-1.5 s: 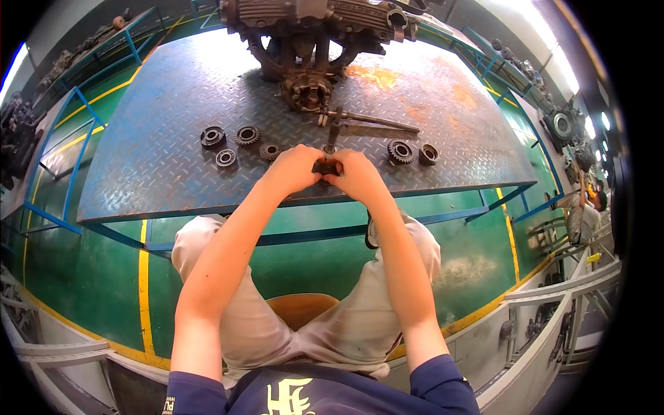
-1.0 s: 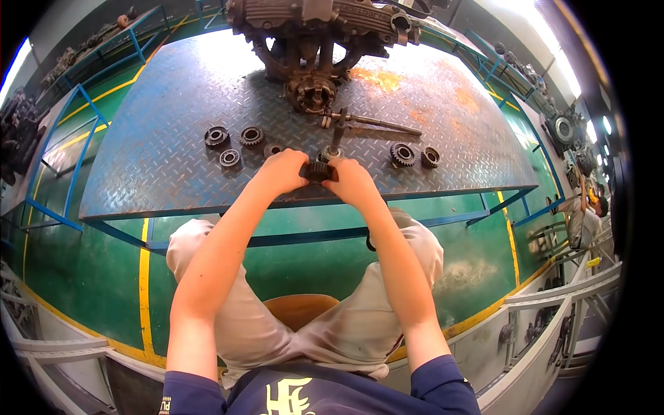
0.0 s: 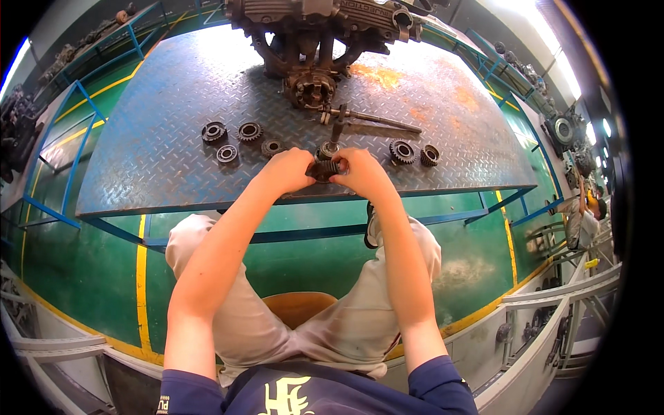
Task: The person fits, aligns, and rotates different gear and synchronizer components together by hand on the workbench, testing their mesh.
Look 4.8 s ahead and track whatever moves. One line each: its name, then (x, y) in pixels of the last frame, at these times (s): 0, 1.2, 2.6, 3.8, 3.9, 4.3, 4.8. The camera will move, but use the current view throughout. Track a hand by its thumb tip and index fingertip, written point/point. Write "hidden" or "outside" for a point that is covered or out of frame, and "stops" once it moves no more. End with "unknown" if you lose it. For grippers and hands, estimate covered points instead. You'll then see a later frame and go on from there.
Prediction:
dark gear and synchronizer assembly: (325, 168) (334, 167) (333, 165) (340, 170) (336, 168) (325, 164) (325, 169)
left hand: (312, 182)/(309, 169) (328, 178)/(327, 165) (321, 176)/(320, 165) (320, 177)/(319, 159) (321, 178)/(322, 161) (318, 179)/(320, 161) (311, 177)/(311, 163)
right hand: (335, 180)/(337, 162) (343, 178)/(344, 166) (339, 177)/(339, 161) (353, 180)/(354, 167) (347, 178)/(347, 164) (333, 173)/(333, 155) (336, 185)/(337, 168)

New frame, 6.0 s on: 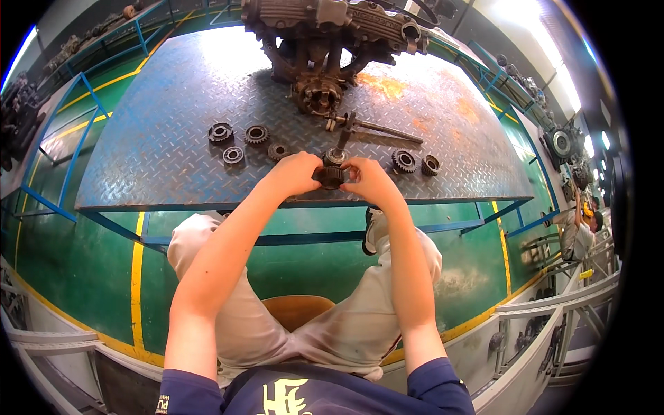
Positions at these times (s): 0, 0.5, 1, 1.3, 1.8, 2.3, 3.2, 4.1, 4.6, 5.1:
dark gear and synchronizer assembly: (330, 176) (331, 174) (335, 169) (329, 174) (334, 174) (343, 172) (332, 173) (331, 175) (324, 174) (320, 174)
left hand: (317, 185)/(316, 173) (322, 184)/(324, 171) (328, 181)/(329, 168) (316, 185)/(317, 171) (321, 182)/(322, 167) (337, 181)/(336, 170) (319, 180)/(320, 166) (316, 186)/(316, 175) (315, 184)/(317, 167) (309, 182)/(309, 171)
right hand: (345, 189)/(344, 170) (338, 189)/(342, 178) (337, 181)/(337, 164) (339, 186)/(339, 171) (348, 188)/(347, 172) (346, 184)/(347, 170) (339, 187)/(340, 175) (341, 184)/(340, 163) (330, 187)/(330, 168) (329, 189)/(330, 174)

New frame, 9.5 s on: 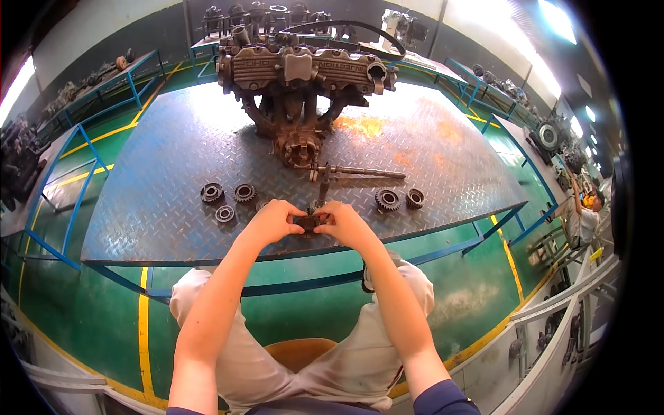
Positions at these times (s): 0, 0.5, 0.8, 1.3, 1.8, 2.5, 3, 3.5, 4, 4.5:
left hand: (301, 234)/(304, 215) (301, 231)/(305, 215) (296, 228)/(300, 215) (298, 233)/(302, 220) (308, 231)/(308, 219) (304, 229)/(305, 218) (307, 231)/(308, 217) (293, 227)/(294, 216) (285, 227)/(286, 218) (299, 233)/(298, 220)

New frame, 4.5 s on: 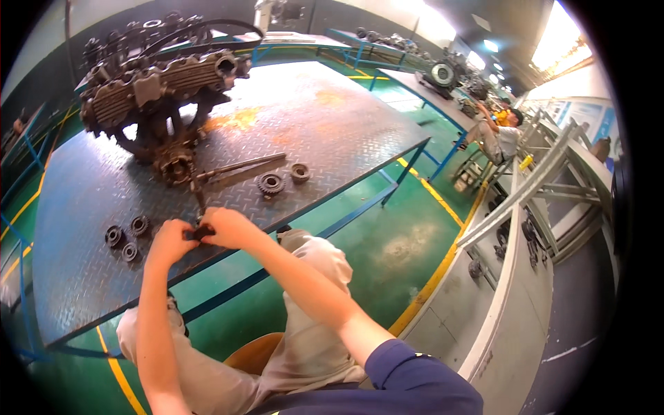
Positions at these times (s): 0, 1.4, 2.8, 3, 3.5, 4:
right hand: (204, 240)/(204, 228) (204, 243)/(203, 231) (221, 241)/(218, 229) (214, 237)/(212, 224) (217, 237)/(214, 223) (220, 241)/(220, 230)

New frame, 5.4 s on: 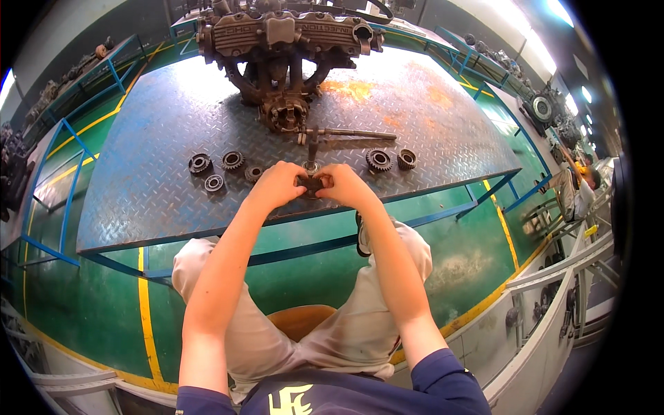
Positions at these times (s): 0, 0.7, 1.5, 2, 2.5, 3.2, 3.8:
dark gear and synchronizer assembly: (311, 184) (303, 185) (318, 180) (322, 178) (309, 184) (310, 187) (295, 184)
left hand: (304, 190)/(303, 178) (290, 190)/(290, 178) (311, 191)/(310, 179) (313, 190)/(310, 178) (302, 194)/(297, 184) (298, 199)/(294, 186) (290, 194)/(286, 182)
right hand: (319, 196)/(319, 180) (317, 198)/(319, 188) (318, 192)/(318, 178) (323, 190)/(323, 176) (319, 192)/(317, 181) (320, 199)/(322, 188) (303, 197)/(304, 186)

